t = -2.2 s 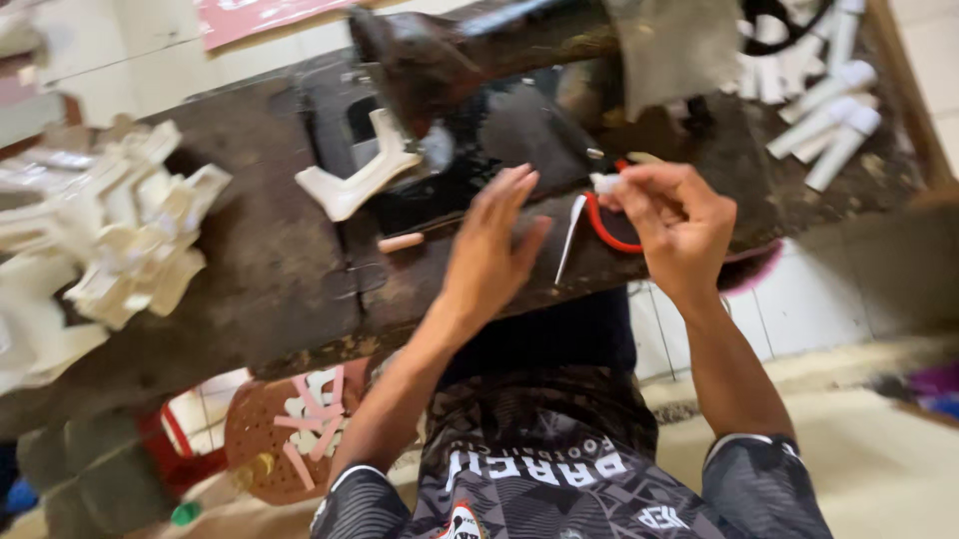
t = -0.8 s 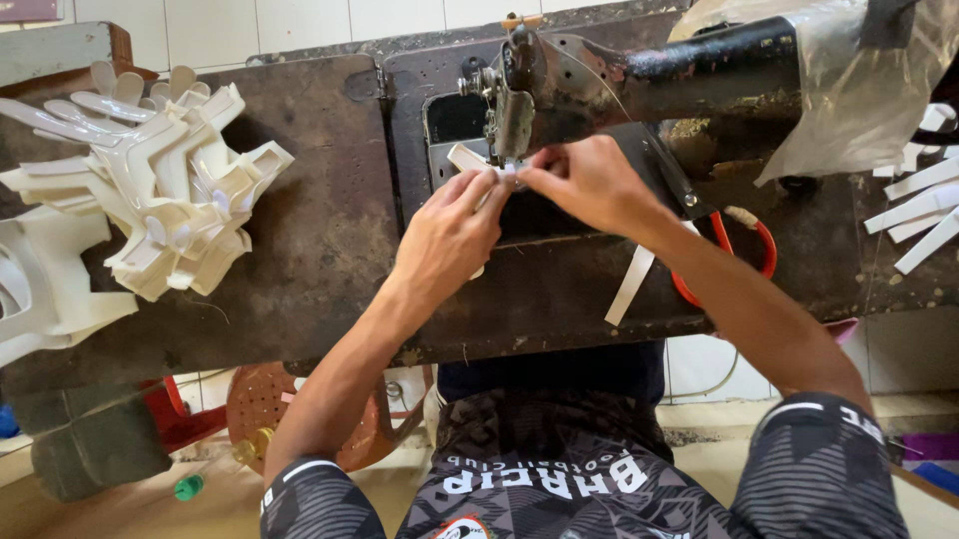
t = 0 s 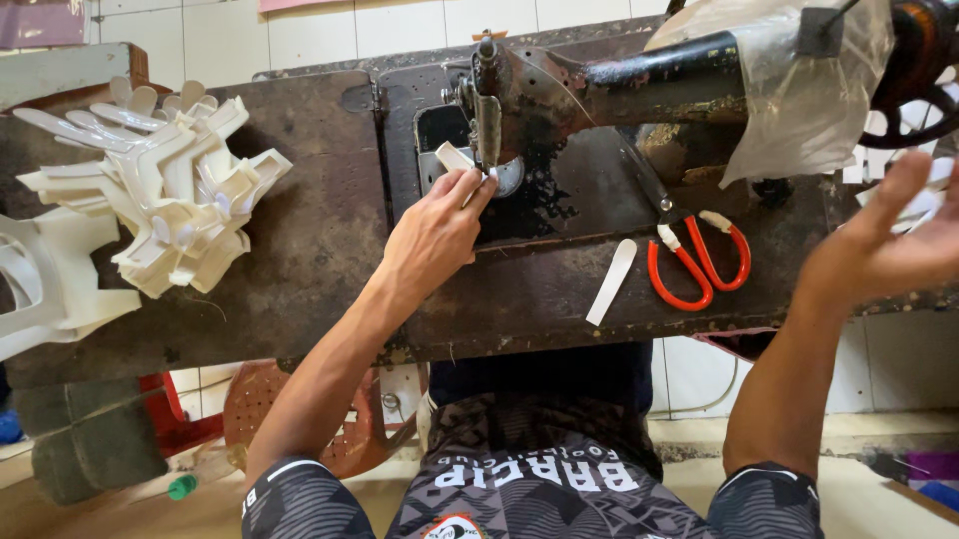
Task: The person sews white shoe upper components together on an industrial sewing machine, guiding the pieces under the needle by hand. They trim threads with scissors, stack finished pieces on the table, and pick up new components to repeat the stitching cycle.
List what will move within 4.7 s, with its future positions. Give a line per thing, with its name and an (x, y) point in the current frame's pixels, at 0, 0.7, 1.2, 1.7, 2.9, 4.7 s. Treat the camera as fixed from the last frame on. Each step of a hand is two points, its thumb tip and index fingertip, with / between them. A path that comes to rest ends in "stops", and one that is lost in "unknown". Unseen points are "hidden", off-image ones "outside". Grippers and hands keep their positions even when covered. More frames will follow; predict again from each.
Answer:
white Y-shaped shoe upper: (457, 162) (408, 163) (475, 235) (510, 217) (480, 174) (503, 236)
left hand: (470, 250)/(488, 183) (439, 194)/(456, 176) (489, 216)/(477, 181) (461, 188)/(452, 161) (468, 191)/(460, 166) (466, 210)/(440, 206)
right hand: (894, 158)/(934, 160) (544, 123)/(534, 105) (538, 147)/(538, 148) (532, 148)/(522, 136) (527, 156)/(517, 146) (657, 174)/(661, 170)

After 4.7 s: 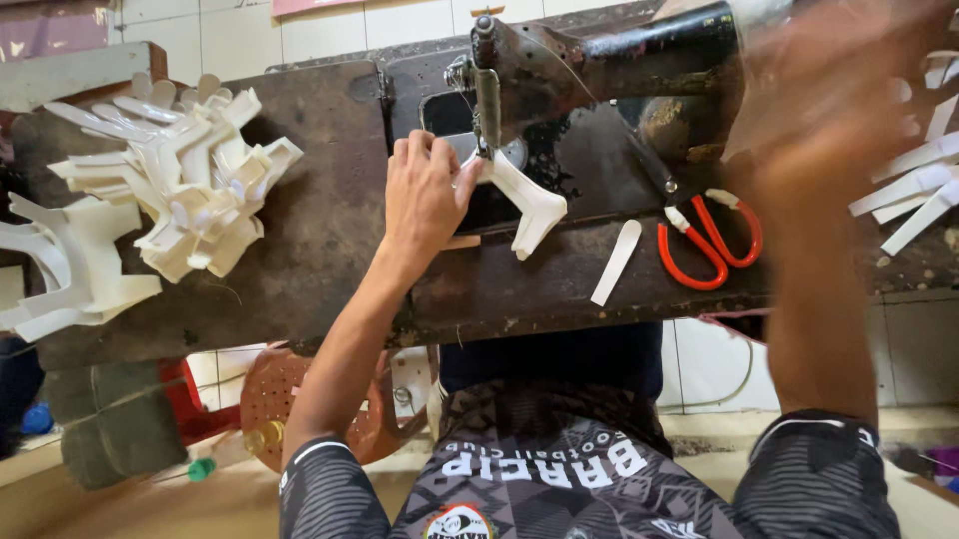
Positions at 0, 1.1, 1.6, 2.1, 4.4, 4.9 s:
white Y-shaped shoe upper: (517, 187) (503, 223) (460, 250) (418, 180) (431, 129) (434, 109)
small white fastener tab: hidden (462, 199) (412, 228) (392, 166) hidden hidden
white rounded strap: (616, 262) (616, 262) (616, 262) (584, 248) (532, 143) (529, 154)
black sewing machine handwheel: hidden (915, 38) (924, 80) (884, 55) stops
left hand: (480, 166)/(454, 163) (458, 218)/(441, 230) (408, 243)/(395, 257) (493, 206)/(478, 190) (481, 189)/(487, 151) (460, 176)/(466, 157)
right hand: (672, 111)/(677, 108) outside (937, 95)/outside (587, 276)/(597, 250) unknown

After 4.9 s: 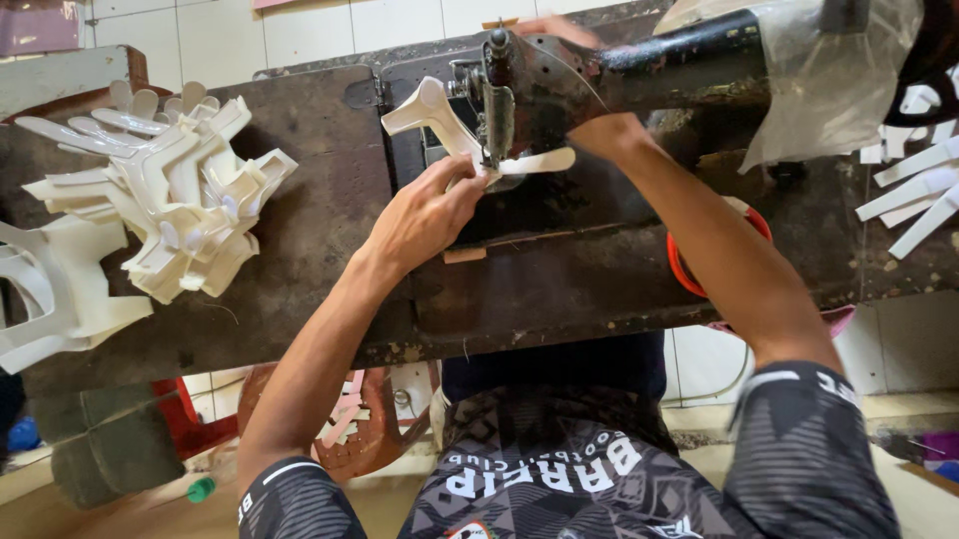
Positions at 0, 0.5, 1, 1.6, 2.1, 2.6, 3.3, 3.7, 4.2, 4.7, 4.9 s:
white Y-shaped shoe upper: (447, 129) (449, 118) (448, 123) (450, 123) (492, 193) (503, 196) (505, 197) stops
white rounded strap: (536, 162) (522, 159) (522, 161) (517, 166) hidden hidden hidden hidden hidden hidden hidden
left hand: (475, 197)/(481, 177) (486, 189)/(486, 171) (488, 189)/(488, 176) (481, 191)/(481, 178) (484, 212)/(470, 200) (488, 216)/(501, 184) (488, 222)/(501, 197) (487, 225)/(503, 196) (488, 252)/(499, 193) (483, 216)/(497, 183) (486, 212)/(499, 183)
right hand: (518, 80)/(513, 54) (541, 166)/(533, 160) (545, 167)/(533, 157) (542, 167)/(539, 162) (523, 102)/(532, 41) (526, 117)/(537, 55) (549, 127)/(549, 82) (543, 127)/(551, 56) (562, 137)/(562, 137) (558, 138)/(566, 154) (554, 136)/(548, 136)

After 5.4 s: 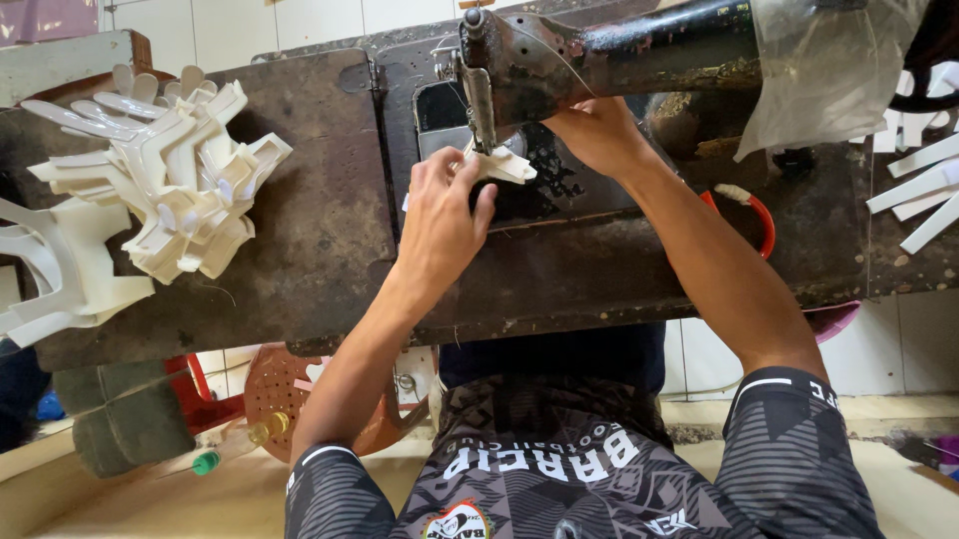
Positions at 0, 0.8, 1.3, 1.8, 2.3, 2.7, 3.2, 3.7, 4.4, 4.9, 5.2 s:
white Y-shaped shoe upper: (491, 165) (516, 185) (517, 182) (521, 179) (474, 149) (475, 144) (462, 111) (455, 78) (453, 64) (437, 64) (427, 81)
white rounded strap: hidden (516, 138) (514, 139) (501, 175) (489, 209) (488, 205) (490, 187) (490, 172) (487, 158) (472, 141) (462, 131)
left hand: (487, 189)/(477, 159) (464, 162)/(462, 145) (462, 163)/(461, 150) (465, 165)/(462, 153) (491, 199)/(473, 186) (480, 186)/(465, 139) (487, 196)/(469, 131) (483, 186)/(471, 134) (484, 165)/(483, 134) (479, 164)/(473, 143) (479, 165)/(472, 139)
right hand: (532, 106)/(529, 99) (535, 107)/(529, 99) (533, 109)/(529, 107) (532, 110)/(527, 103) (512, 105)/(520, 42) (514, 184)/(510, 169) (520, 189)/(506, 173) (522, 187)/(507, 171) (541, 112)/(538, 110) (533, 118)/(527, 120) (537, 122)/(531, 128)

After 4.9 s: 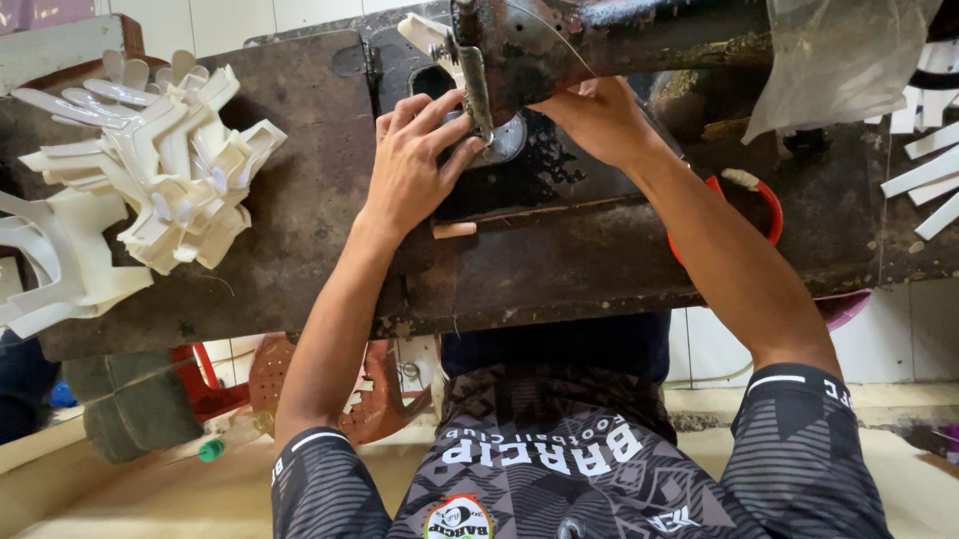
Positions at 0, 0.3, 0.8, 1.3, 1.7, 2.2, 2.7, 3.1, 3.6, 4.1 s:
white Y-shaped shoe upper: (432, 39) (421, 57) (370, 143) (394, 225) (437, 258) (439, 248) (452, 216) (448, 199) (443, 189) (437, 182)
small white fastener tab: hidden hidden (343, 109) (364, 220) (410, 259) (409, 250) (414, 227) (409, 206) (399, 189) (393, 185)
white rounded strap: (469, 122) (459, 110) (461, 147) (475, 157) (488, 167) (489, 168) (491, 162) (490, 155) hidden hidden
left hand: (477, 145)/(470, 123) (477, 147)/(469, 119) (486, 181)/(460, 141) (507, 196)/(473, 171) (509, 219)/(494, 195) (507, 218)/(493, 198) (510, 198)/(497, 167) (485, 190)/(494, 152) (482, 185)/(487, 162) (509, 202)/(473, 160)
right hand: (533, 97)/(527, 99) (538, 101)/(532, 108) (533, 105)/(526, 97) (538, 104)/(532, 107) (539, 116)/(553, 127) (523, 170)/(503, 154) (526, 170)/(506, 155) (531, 173)/(511, 155) (533, 176)/(512, 162) (532, 182)/(506, 163)

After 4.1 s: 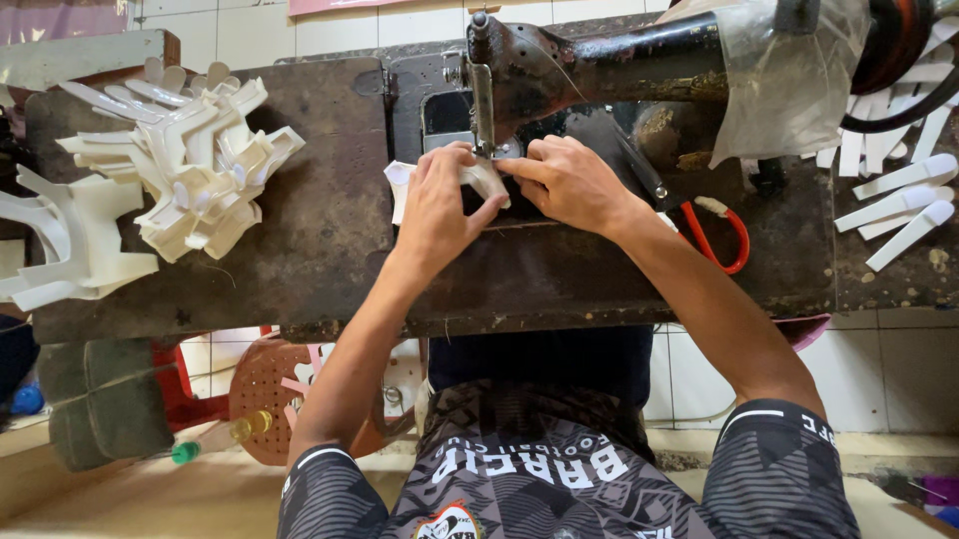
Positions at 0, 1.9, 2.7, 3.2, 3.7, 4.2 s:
white Y-shaped shoe upper: (437, 177) (429, 156) (402, 119) (402, 126) (400, 128) (394, 111)
white rounded strap: hidden (436, 83) (403, 39) (398, 33) (392, 43) (417, 45)
black sewing machine handwheel: (899, 57) (857, 68) hidden hidden hidden hidden
left hand: (500, 200)/(471, 158) (450, 109)/(448, 102) (396, 41)/(421, 31) (415, 52)/(406, 34) (373, 25)/(406, 27) (383, 154)/(362, 114)
right hand: (523, 185)/(500, 167) (798, 37)/(816, 23) (472, 86)/(467, 67) (480, 86)/(476, 58) (478, 89)/(472, 67) (499, 149)/(501, 126)

